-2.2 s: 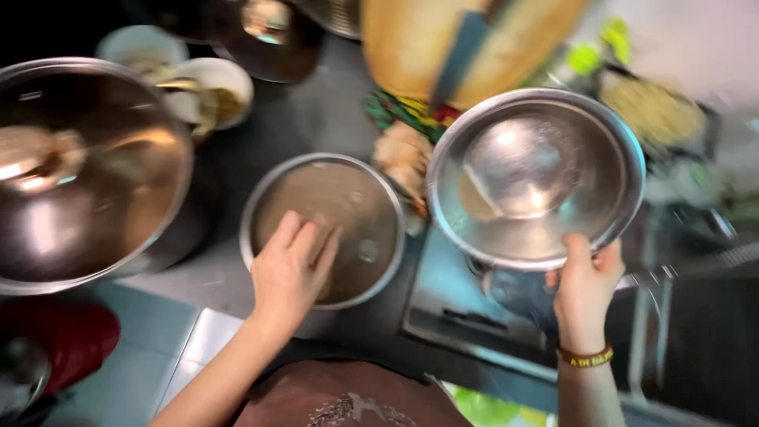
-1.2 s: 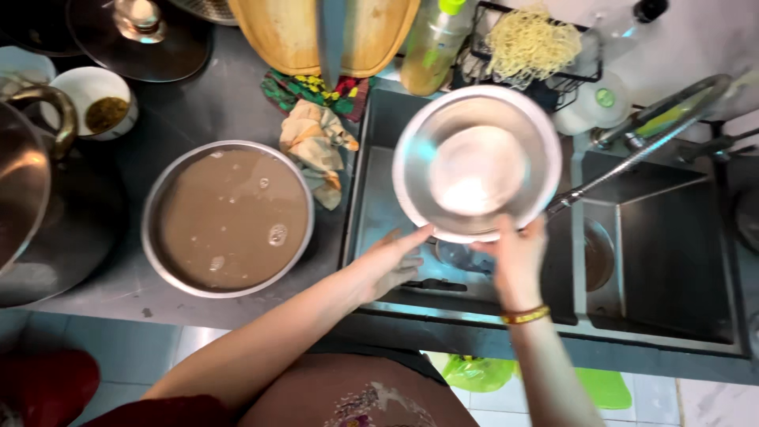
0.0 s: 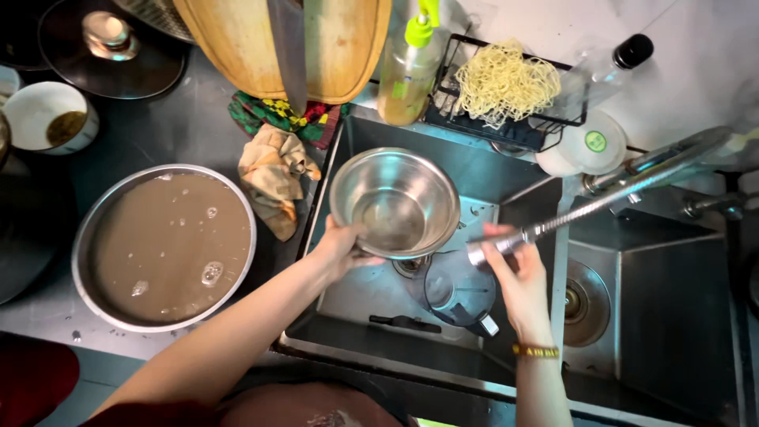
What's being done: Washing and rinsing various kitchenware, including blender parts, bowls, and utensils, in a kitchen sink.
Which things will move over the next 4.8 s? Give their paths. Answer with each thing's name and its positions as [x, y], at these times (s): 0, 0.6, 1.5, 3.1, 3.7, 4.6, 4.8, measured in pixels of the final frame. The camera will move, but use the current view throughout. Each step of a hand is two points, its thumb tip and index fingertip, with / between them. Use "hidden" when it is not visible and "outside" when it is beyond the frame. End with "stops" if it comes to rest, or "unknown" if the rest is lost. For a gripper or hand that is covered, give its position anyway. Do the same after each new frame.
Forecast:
small stainless steel bowl: [395, 203] [413, 216] [385, 211] [388, 191] [377, 206] [383, 197] [385, 187]
flexible chrome faucet sprayer: [496, 246] [462, 158] [469, 203] stops
left hand: [366, 232]/[349, 213] [381, 229]/[368, 216] [364, 231]/[344, 205] [359, 231]/[347, 216] [363, 200]/[361, 196] [346, 219]/[359, 168] [345, 208]/[372, 164]
right hand: [482, 243]/[496, 223] [437, 160]/[469, 150] [448, 209]/[480, 188] [430, 197]/[450, 178] [405, 225]/[401, 232] [509, 218]/[517, 208] [538, 217]/[547, 206]

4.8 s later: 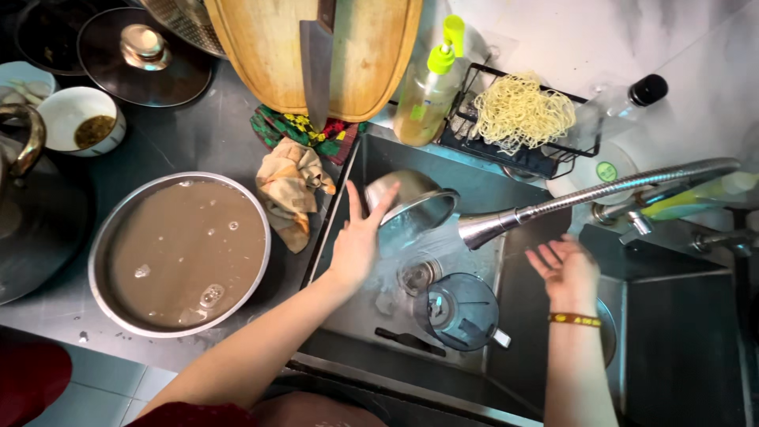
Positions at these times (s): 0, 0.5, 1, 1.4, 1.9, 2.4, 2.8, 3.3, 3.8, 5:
small stainless steel bowl: [409, 210] [416, 172] [396, 189] [388, 170] [317, 119] [188, 68] [172, 87] [187, 125] [193, 141] [390, 216]
large steel bowl of brown liquid: [179, 254] [179, 254] [179, 254] [179, 254] [187, 258] [166, 257] [176, 276] [177, 299] [184, 301] [174, 305]
left hand: [368, 228]/[399, 187] [354, 225]/[390, 171] [347, 227]/[337, 172] [338, 200]/[320, 156] [262, 161]/[258, 131] [139, 129]/[141, 102] [132, 142]/[131, 116] [154, 173]/[150, 149] [158, 180]/[148, 162] [289, 237]/[294, 210]
right hand: [555, 246]/[563, 236] [681, 230]/[638, 214] [625, 229]/[641, 243] [446, 309]/[442, 296] [261, 283]/[290, 252] [242, 288]/[274, 246] [257, 303]/[282, 264] [262, 325]/[286, 279] [268, 326]/[293, 283] [507, 350]/[527, 341]

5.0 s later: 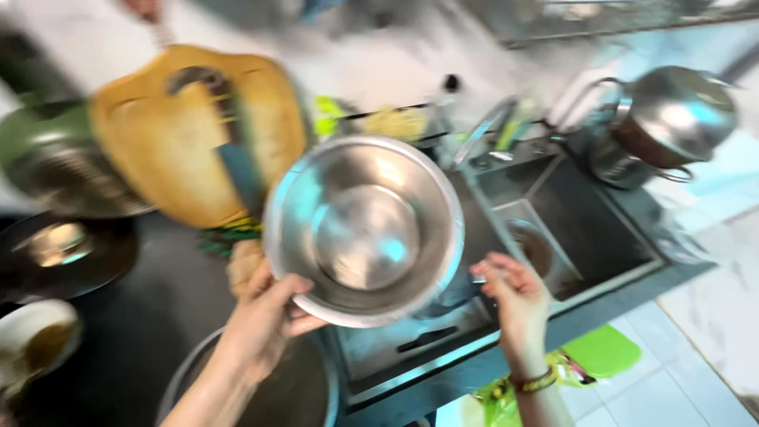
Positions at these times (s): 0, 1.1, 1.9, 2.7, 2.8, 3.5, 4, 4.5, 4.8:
small stainless steel bowl: [364, 230] [555, 180] [544, 193] [547, 193] [547, 194] [550, 194] [548, 193] [546, 193] [551, 188]
left hand: [308, 287]/[298, 269] [541, 196]/[509, 188] [528, 207]/[498, 200] [533, 207]/[502, 200] [531, 208]/[501, 201] [534, 207]/[503, 201] [534, 207]/[502, 200] [532, 208]/[501, 200] [537, 204]/[507, 198]
right hand: [482, 268]/[489, 256] [571, 131]/[567, 120] [575, 149]/[562, 152] [575, 150]/[563, 153] [575, 150]/[563, 152] [574, 151]/[563, 154] [572, 152]/[561, 154] [573, 152]/[561, 154] [576, 162]/[571, 161]

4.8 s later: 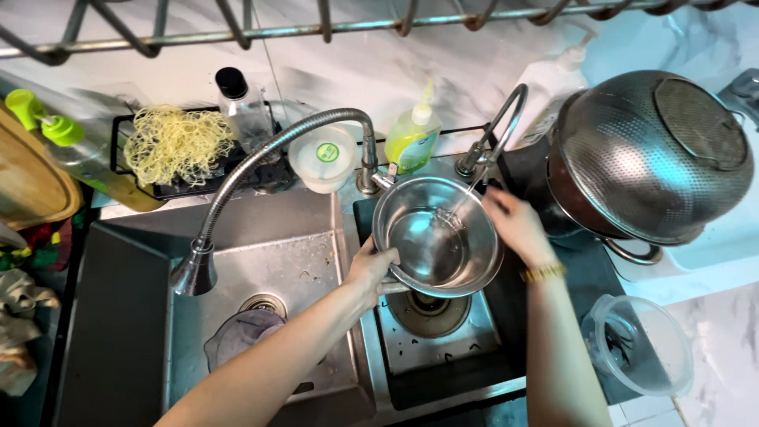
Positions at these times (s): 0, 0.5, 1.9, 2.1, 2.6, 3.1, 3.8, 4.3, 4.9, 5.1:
small stainless steel bowl: [438, 235] [450, 241] [437, 249] stops
right hand: [485, 200]/[486, 194] outside/[748, 262] [499, 263]/[503, 251] [499, 263]/[502, 252] [496, 263]/[499, 252] [493, 262]/[496, 251] [494, 261]/[496, 250] [493, 260]/[496, 249] [494, 260]/[497, 249] [499, 248]/[500, 238]

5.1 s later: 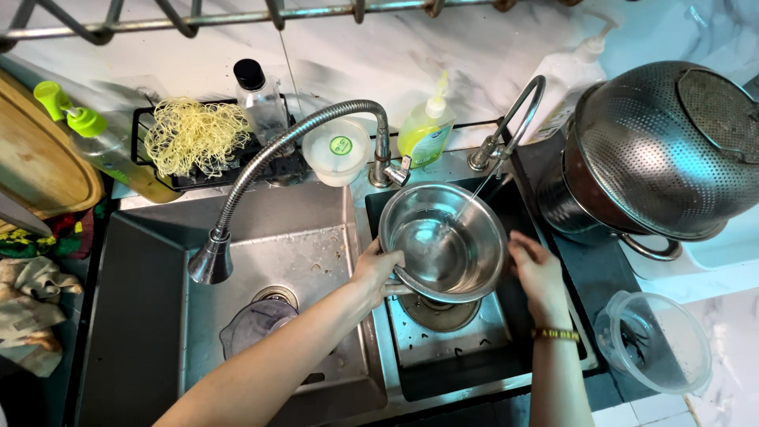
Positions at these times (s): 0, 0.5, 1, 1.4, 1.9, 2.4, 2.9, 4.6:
small stainless steel bowl: [444, 242] [444, 241] [443, 241] [444, 241] [445, 242] [445, 242] [448, 242] [203, 370]
left hand: [405, 264]/[387, 241] [404, 264]/[389, 241] [406, 262]/[390, 240] [405, 262]/[387, 239] [406, 264]/[387, 241] [407, 265]/[389, 242] [408, 266]/[394, 242] outside/[88, 417]
right hand: [512, 243]/[513, 233] [499, 170]/[507, 168] [497, 173]/[494, 175] [500, 175]/[496, 176] [501, 170]/[495, 172] [510, 168]/[505, 166] [518, 162]/[513, 161] [338, 316]/[342, 295]

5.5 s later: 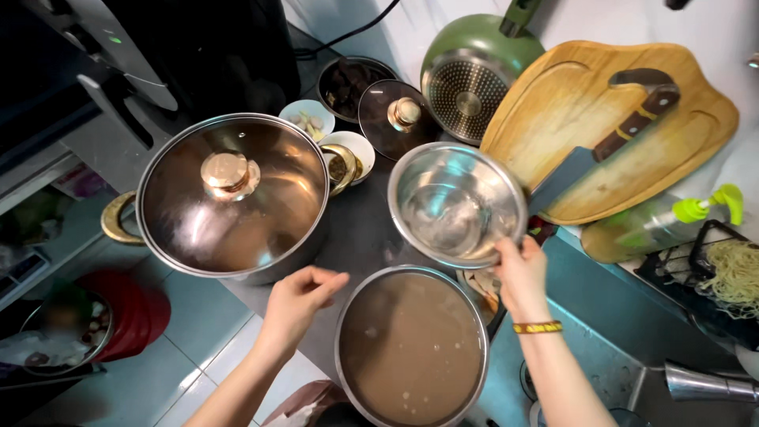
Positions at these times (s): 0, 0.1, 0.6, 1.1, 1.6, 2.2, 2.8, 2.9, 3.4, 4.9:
small stainless steel bowl: [458, 205] [446, 210] [422, 205] stops
large steel bowl of brown liquid: [412, 346] [412, 346] [412, 346] [402, 346] [400, 351] [404, 351] [398, 338] stops
left hand: [349, 279]/[342, 285] [337, 278]/[334, 288] [343, 292]/[333, 300] [332, 300]/[340, 305] [336, 309]/[342, 304] [337, 310]/[345, 307] [336, 280]/[337, 273] [366, 287]/[364, 282] outside/[572, 397] [561, 371]/[552, 371]
right hand: [496, 243]/[500, 237] [485, 239]/[489, 233] [466, 229]/[475, 228] [490, 345]/[480, 339] [479, 357]/[482, 349] [483, 352]/[479, 345] [551, 403]/[542, 380] outside/[607, 422] outside outside

